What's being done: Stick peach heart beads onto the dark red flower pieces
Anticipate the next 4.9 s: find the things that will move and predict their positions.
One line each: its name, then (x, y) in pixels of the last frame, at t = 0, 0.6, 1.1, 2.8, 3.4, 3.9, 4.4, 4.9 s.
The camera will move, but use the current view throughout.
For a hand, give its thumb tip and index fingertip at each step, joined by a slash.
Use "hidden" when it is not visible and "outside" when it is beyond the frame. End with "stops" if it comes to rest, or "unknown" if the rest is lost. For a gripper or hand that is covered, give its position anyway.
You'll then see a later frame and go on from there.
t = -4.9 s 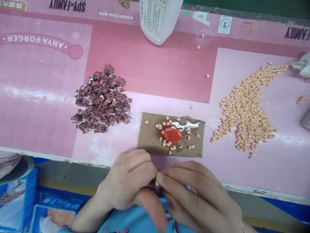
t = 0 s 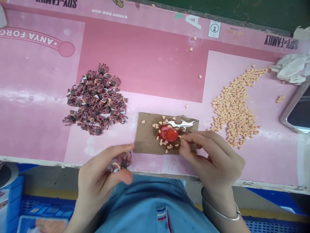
dark red flower piece: (121, 162) (150, 190) (153, 156) hidden hidden hidden hidden hidden
dark red flower piece: hidden hidden hidden hidden hidden (134, 136) (154, 169) (152, 167)
peach heart bead: (180, 137) (158, 185) (161, 154) hidden hidden hidden hidden hidden
peach heart bead: hidden hidden hidden hidden hidden hidden (172, 169) (165, 164)
left hand: (132, 171)/(132, 149) (146, 171)/(137, 206) (165, 160)/(149, 167) (97, 97)/(104, 90) unknown
right hand: (186, 135)/(181, 143) (163, 169)/(159, 187) (174, 166)/(161, 157) (245, 147)/(242, 145) (234, 157)/(232, 157) (227, 164)/(219, 159) (178, 163)/(171, 169) (174, 161)/(166, 164)

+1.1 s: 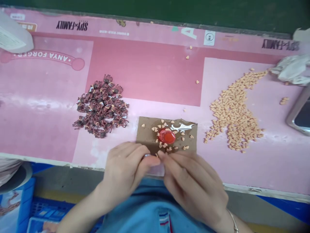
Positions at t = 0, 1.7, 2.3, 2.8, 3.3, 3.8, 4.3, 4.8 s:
dark red flower piece: (151, 157) outside stops
dark red flower piece: hidden hidden hidden (134, 138) (148, 167) (147, 167) (146, 166) (145, 165)
peach heart bead: hidden hidden hidden hidden (167, 169) (162, 165) (170, 160) (176, 139)
left hand: (158, 159)/(147, 167) (101, 104)/(107, 98) unknown
right hand: (170, 167)/(157, 158) (247, 151)/(244, 148) (235, 160)/(233, 160) (228, 167)/(220, 162) (173, 163)/(167, 169) (171, 163)/(162, 165) (176, 154)/(172, 161) (180, 138)/(175, 144)

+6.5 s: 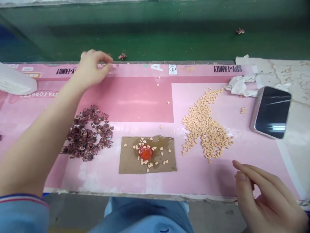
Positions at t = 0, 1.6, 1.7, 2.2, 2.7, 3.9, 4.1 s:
dark red flower piece: hidden hidden (113, 164) (119, 177) (127, 198) (118, 185) (113, 179)
peach heart bead: hidden (210, 161) (210, 161) (204, 160) (151, 186) (143, 182) (152, 164)
right hand: (234, 171)/(228, 167) (214, 163)/(211, 162) (213, 162)/(211, 161) (209, 161)/(206, 161) (154, 182)/(151, 191) (148, 174)/(147, 184) (156, 159)/(153, 166)

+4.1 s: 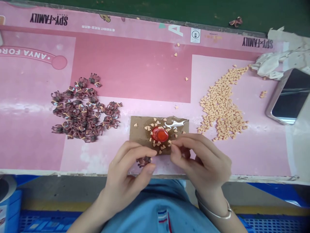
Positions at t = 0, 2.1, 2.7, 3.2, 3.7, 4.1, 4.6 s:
dark red flower piece: (144, 161) (179, 20) outside stops
dark red flower piece: hidden hidden hidden (91, 74) (103, 32) (102, 25) (154, 160)
peach heart bead: hidden hidden hidden (198, 140) (194, 137) (198, 137) (176, 160)
left hand: (150, 157)/(156, 154) (167, 43)/(155, 41) outside (94, 76)/(96, 83) (92, 51)/(95, 34) (109, 32)/(115, 31) (151, 169)/(150, 176)

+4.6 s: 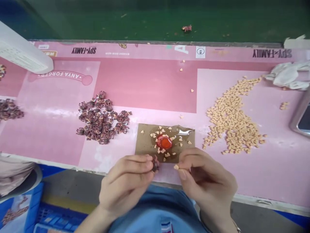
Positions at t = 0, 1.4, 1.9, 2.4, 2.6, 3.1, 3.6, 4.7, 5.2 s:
dark red flower piece: (155, 164) (135, 30) (164, 29) stops
dark red flower piece: hidden hidden hidden hidden hidden hidden (122, 145) (150, 155) (142, 164)
peach heart bead: hidden hidden hidden (225, 152) (224, 152) (220, 148) (196, 151) (165, 161) (169, 160)
left hand: (153, 172)/(151, 179) (137, 28)/(133, 24) (126, 75)/(124, 73) (124, 116)/(126, 117) (121, 113)/(119, 118) unknown
right hand: (175, 164)/(177, 173) (241, 167)/(234, 159) unknown

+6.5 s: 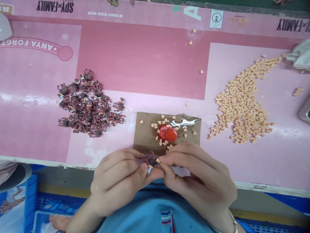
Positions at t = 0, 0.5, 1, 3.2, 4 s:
dark red flower piece: (151, 162) (159, 168) (169, 176) outside outside
dark red flower piece: hidden hidden hidden (95, 102) (153, 176)
peach heart bead: (158, 161) (156, 157) (165, 170) hidden hidden
peach heart bead: hidden hidden hidden (236, 141) (166, 171)
right hand: (166, 154)/(160, 166) (167, 163)/(155, 160) (179, 168)/(169, 165) (242, 146)/(233, 143) (173, 165)/(169, 174)

